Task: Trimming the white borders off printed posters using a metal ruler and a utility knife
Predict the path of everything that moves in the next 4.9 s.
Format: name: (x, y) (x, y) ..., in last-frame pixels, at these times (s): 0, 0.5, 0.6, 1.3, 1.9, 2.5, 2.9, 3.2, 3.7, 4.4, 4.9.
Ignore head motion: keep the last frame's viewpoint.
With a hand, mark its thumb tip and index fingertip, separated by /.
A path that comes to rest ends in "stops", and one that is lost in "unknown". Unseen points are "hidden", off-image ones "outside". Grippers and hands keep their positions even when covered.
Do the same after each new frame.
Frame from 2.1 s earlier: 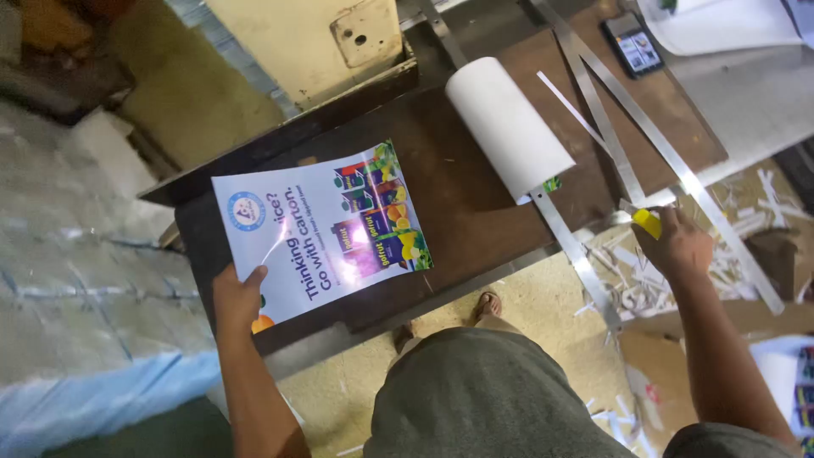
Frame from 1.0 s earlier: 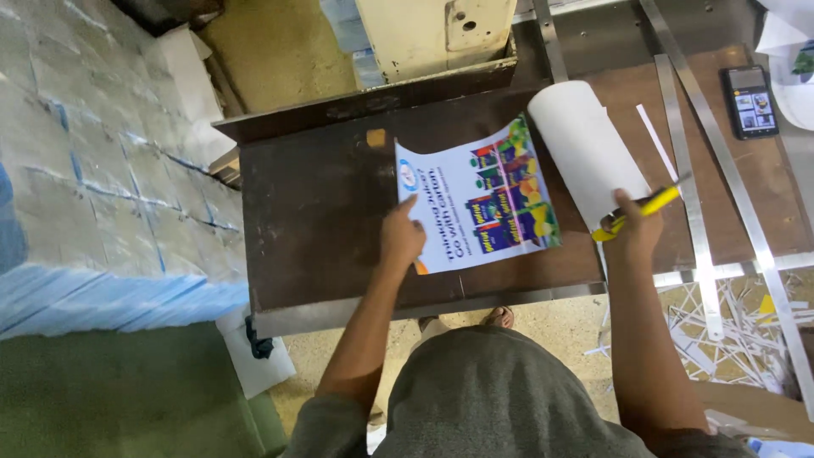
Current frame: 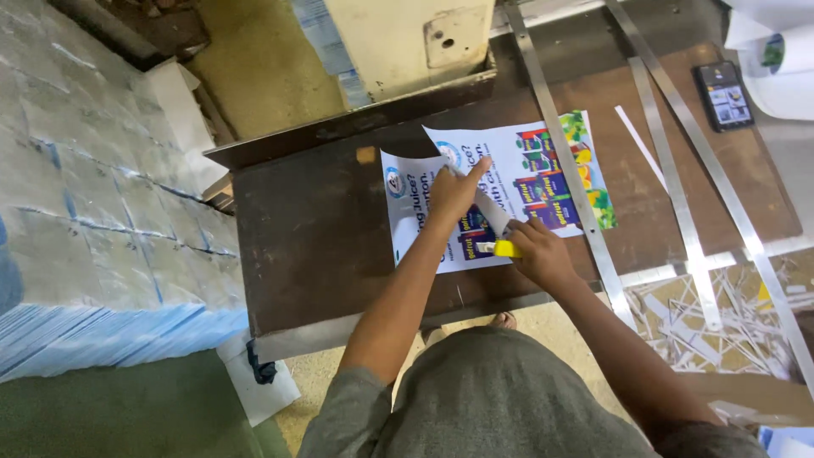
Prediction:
yellow utility knife: (501, 248) (623, 304) (637, 303) (607, 255) (462, 265) (633, 358) outside outside outside outside outside
single juice poster: (426, 223) (426, 223) (426, 223) (426, 223) (412, 226) (596, 318) outside outside outside stops
curled juice poster: (528, 176) (548, 162) (521, 153) (433, 223) (436, 219) (556, 283) outside outside outside stops
long steel ruler: (572, 178) (577, 182) (580, 183) (601, 182) stops
left hand: (496, 160)/(457, 172) (519, 134)/(503, 138) (519, 118)/(502, 130) (395, 217)/(385, 216) (407, 231)/(405, 226) (523, 280)/(514, 265) outside outside outside outside outside
right hand: (510, 242)/(511, 242) (611, 309)/(634, 309) (626, 310)/(647, 308) (580, 258)/(602, 259) (468, 271)/(477, 264) (601, 356)/(604, 333) outside outside outside outside unknown

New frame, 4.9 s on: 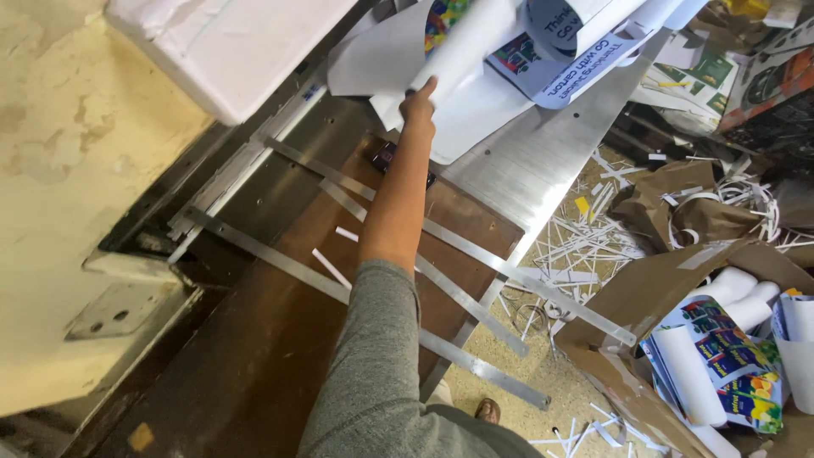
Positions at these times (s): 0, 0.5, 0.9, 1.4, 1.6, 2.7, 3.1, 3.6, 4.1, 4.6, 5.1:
yellow utility knife: (681, 414) (682, 407) outside outside (431, 418) (474, 392) (495, 388) outside (516, 438) (504, 339) (492, 416)
long steel ruler: (362, 305) (362, 305) (362, 305) (362, 305) (362, 305) (338, 300) (356, 299) (357, 342) (387, 331) (389, 354) (389, 354)
shorter steel ruler: (426, 267) (426, 267) (426, 267) (426, 267) (426, 267) (426, 267) (426, 267) (426, 267) (426, 267) (421, 267) (411, 315)
printed juice poster sheet: (460, 48) (266, 223) hidden outside outside outside outside outside outside outside outside
left hand: (415, 102)/(427, 101) (134, 344)/(133, 317) unknown

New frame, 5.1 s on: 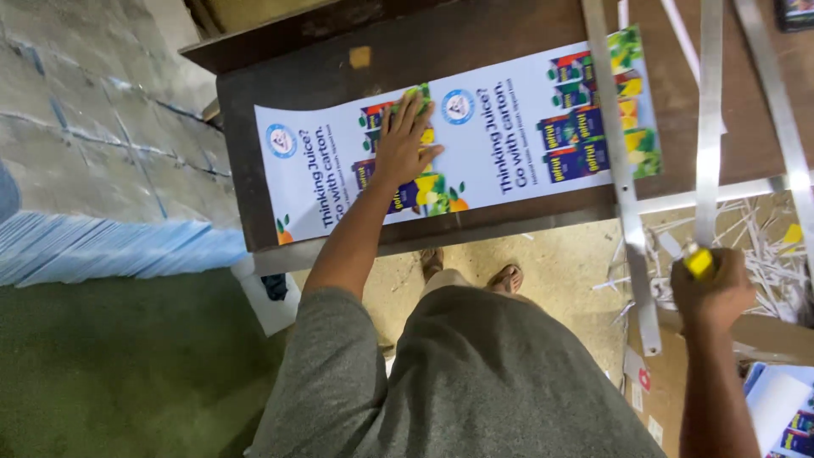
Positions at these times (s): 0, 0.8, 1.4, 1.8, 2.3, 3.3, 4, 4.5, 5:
yellow utility knife: (696, 262) (454, 243) (464, 237) stops
shorter steel ruler: (708, 127) (414, 140) (424, 140) (425, 142) (427, 146) stops
left hand: (445, 146)/(433, 103) (427, 138)/(413, 99) (439, 160)/(413, 98) (438, 167)/(416, 98) stops
right hand: (693, 261)/(708, 257) (443, 239)/(452, 242) (449, 233)/(448, 236) stops

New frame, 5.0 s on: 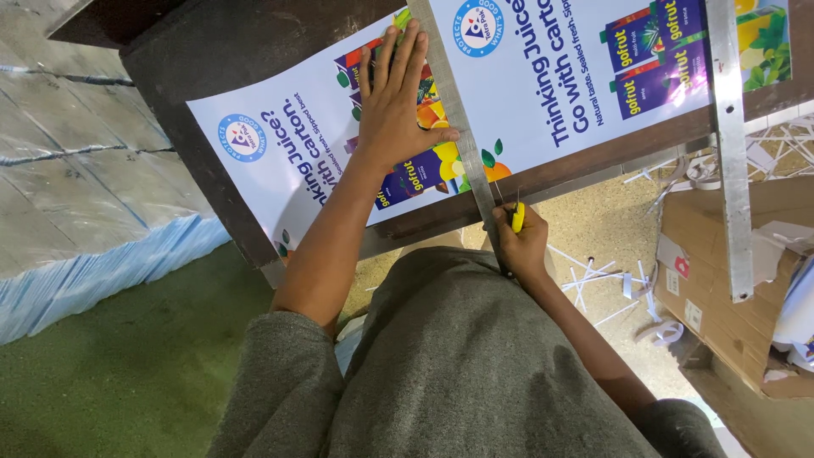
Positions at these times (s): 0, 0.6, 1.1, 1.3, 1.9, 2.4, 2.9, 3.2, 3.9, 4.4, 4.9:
yellow utility knife: (518, 216) (517, 217) (528, 205) (535, 150) (447, 8) (446, 21) (473, 120) (495, 191) (513, 234) (501, 246) outside
shorter steel ruler: (457, 114) (456, 119) (457, 114) (456, 107) (459, 95) (464, 101) (460, 108) (458, 111) (442, 87) (439, 92) outside
printed juice poster sheet: (468, 98) (468, 98) (468, 98) (468, 98) (468, 98) (468, 98) (468, 98) (468, 98) (326, 154) (346, 154) (378, 140)
left hand: (469, 132)/(423, 36) (467, 133)/(422, 35) (465, 132)/(421, 28) (466, 144)/(421, 27) (467, 138)/(426, 24) (456, 93)/(431, 24) (466, 138)/(424, 26) (465, 142)/(423, 24) (417, 142)/(356, 76) (285, 188)/(273, 187) (288, 209)/(266, 188)
right hand: (498, 212)/(495, 217) (497, 212)/(495, 222) (509, 205)/(526, 216) (524, 167)/(540, 142) (458, 31)/outside (460, 43)/(445, 0) (482, 139)/(470, 101) (503, 211)/(492, 172) (504, 248)/(520, 229) (500, 249)/(509, 235) outside

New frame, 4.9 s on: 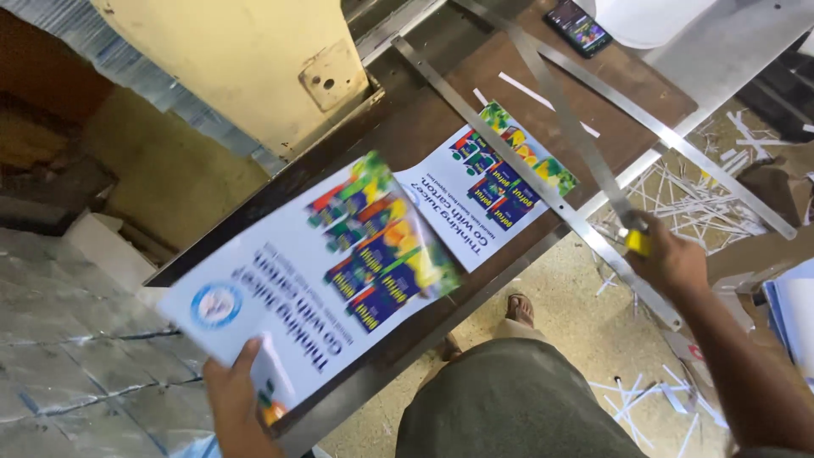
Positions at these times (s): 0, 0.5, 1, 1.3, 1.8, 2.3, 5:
yellow utility knife: (636, 239) (649, 182) (596, 244) (617, 237) (644, 237) outside hidden
long steel ruler: (532, 178) (532, 178) (533, 186) (523, 156) (569, 155) stops
shorter steel ruler: (572, 130) (571, 104) (603, 120) stops
printed juice poster sheet: (312, 286) (492, 174) (489, 180) (451, 206) (462, 260) (720, 312) outside
single juice poster: (490, 184) (490, 184) (473, 193) (430, 220) (434, 270) (634, 298) outside
left hand: (256, 341)/(244, 335) (445, 209)/(434, 207) (444, 230)/(413, 238) (383, 253)/(371, 259) (383, 300)/(364, 303) (560, 267)/(548, 260) outside
right hand: (631, 249)/(635, 212) (636, 189)/(656, 181) (592, 255)/(606, 246) (610, 244)/(624, 238) (625, 253)/(612, 230) (803, 358)/(799, 365) unknown

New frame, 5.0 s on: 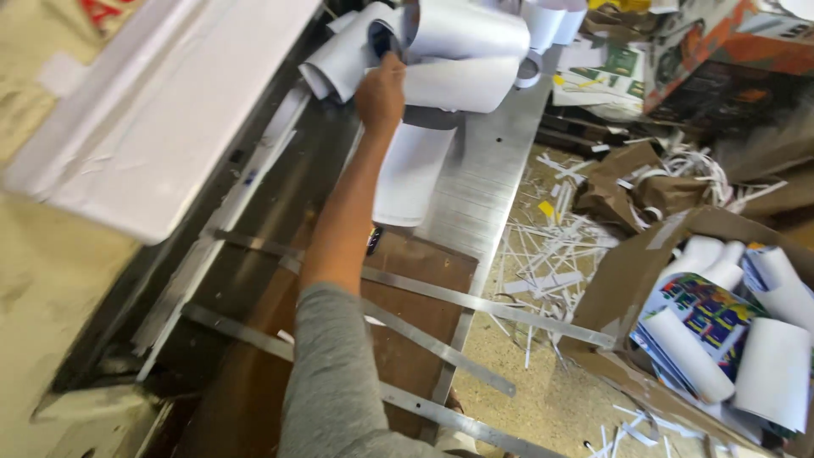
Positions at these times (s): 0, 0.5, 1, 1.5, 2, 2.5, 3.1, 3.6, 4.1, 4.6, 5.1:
yellow utility knife: hidden (702, 414) (606, 452) outside outside (399, 430) (396, 420) (459, 428) (495, 444) outside outside
long steel ruler: (375, 388) (375, 388) (375, 388) (375, 388) (375, 388) (375, 388) (375, 388) (340, 388) (356, 382) (333, 419) (328, 406)
curled two-poster juice sheet: (452, 83) (256, 332) outside outside outside outside outside outside outside outside outside
left hand: (398, 73)/(400, 69) (50, 426)/(42, 413) outside outside outside outside outside (374, 444)/(332, 417) (367, 439)/(326, 416) (337, 437)/(319, 428) (319, 457)/(310, 453)

